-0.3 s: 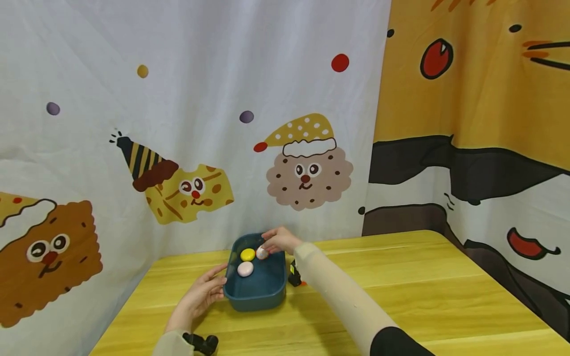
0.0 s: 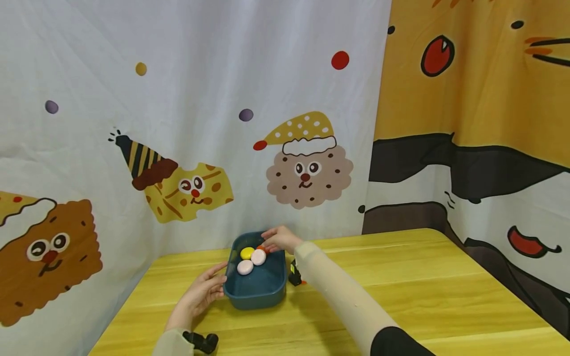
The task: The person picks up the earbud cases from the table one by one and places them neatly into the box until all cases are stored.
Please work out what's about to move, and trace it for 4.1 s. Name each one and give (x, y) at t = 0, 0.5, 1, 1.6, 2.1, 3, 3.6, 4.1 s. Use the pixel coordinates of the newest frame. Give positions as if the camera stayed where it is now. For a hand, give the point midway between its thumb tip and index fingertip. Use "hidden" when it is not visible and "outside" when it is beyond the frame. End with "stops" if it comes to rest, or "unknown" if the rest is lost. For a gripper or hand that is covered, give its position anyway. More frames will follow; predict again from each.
right hand: (263, 242) (266, 236) (289, 234) (307, 253) (305, 262) stops

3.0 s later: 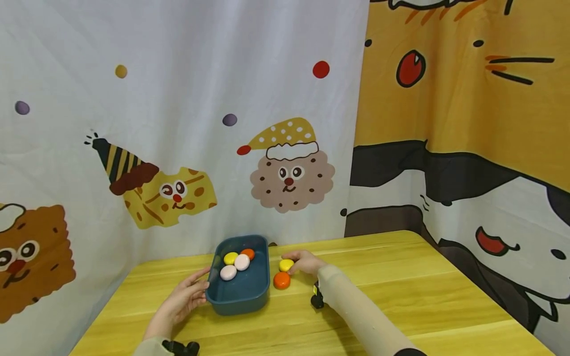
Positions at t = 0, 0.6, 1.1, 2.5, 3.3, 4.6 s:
yellow earbud case: (286, 265) (287, 265) (288, 263) (295, 258) (294, 249) (293, 241)
right hand: (286, 267) (286, 267) (287, 265) (295, 259) (292, 252) (292, 242)

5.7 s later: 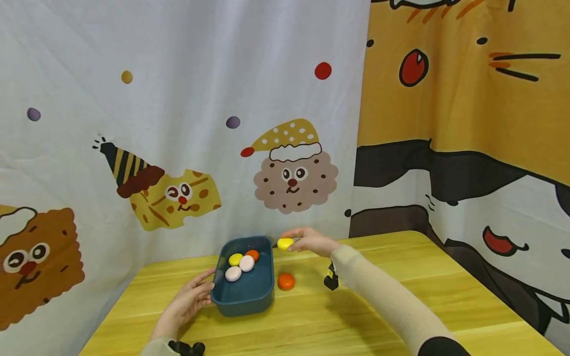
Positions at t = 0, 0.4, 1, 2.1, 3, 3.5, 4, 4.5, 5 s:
yellow earbud case: (285, 242) (278, 246) (273, 245) (267, 246) (259, 242) (256, 243) (258, 245) (262, 262) (262, 262)
right hand: (284, 244) (277, 246) (272, 246) (264, 247) (258, 242) (255, 243) (257, 243) (260, 242) (267, 241)

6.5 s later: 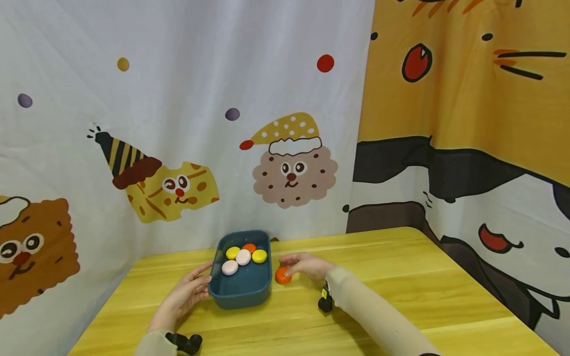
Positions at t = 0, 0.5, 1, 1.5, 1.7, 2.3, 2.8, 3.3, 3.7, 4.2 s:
orange earbud case: (283, 275) (283, 276) (283, 276) (283, 275) (283, 276) (284, 274) (287, 266) (289, 258) (291, 251) (290, 245)
right hand: (283, 269) (281, 275) (281, 278) (281, 278) (282, 278) (282, 276) (286, 269) (288, 262) (290, 254) (290, 248)

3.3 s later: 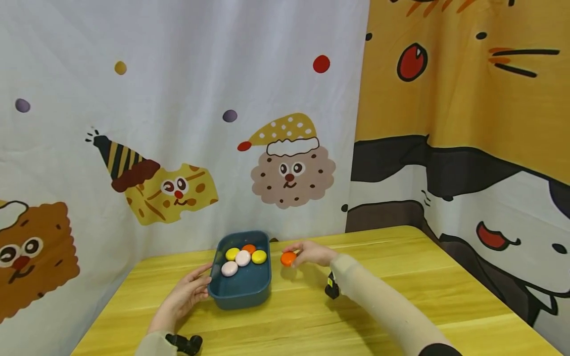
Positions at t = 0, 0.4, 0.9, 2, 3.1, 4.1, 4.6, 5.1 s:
orange earbud case: (289, 258) (290, 251) (289, 245) (288, 233) (282, 233) (272, 237) (270, 236) (266, 236)
right hand: (287, 262) (289, 254) (289, 248) (287, 234) (280, 235) (270, 239) (269, 238) (264, 239)

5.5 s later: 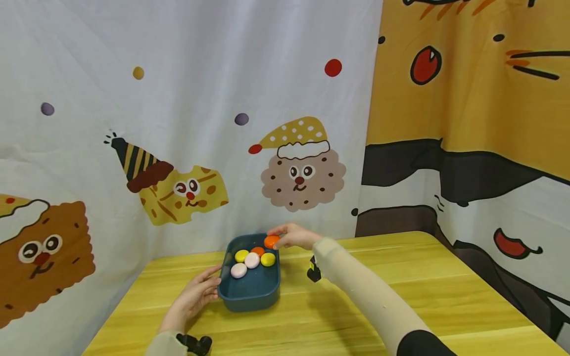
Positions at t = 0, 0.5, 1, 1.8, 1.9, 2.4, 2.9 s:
orange earbud case: (272, 241) (271, 244) (269, 246) (261, 241) (261, 240) (258, 239) (255, 240)
right hand: (269, 243) (268, 247) (266, 247) (259, 243) (258, 242) (255, 241) (253, 241)

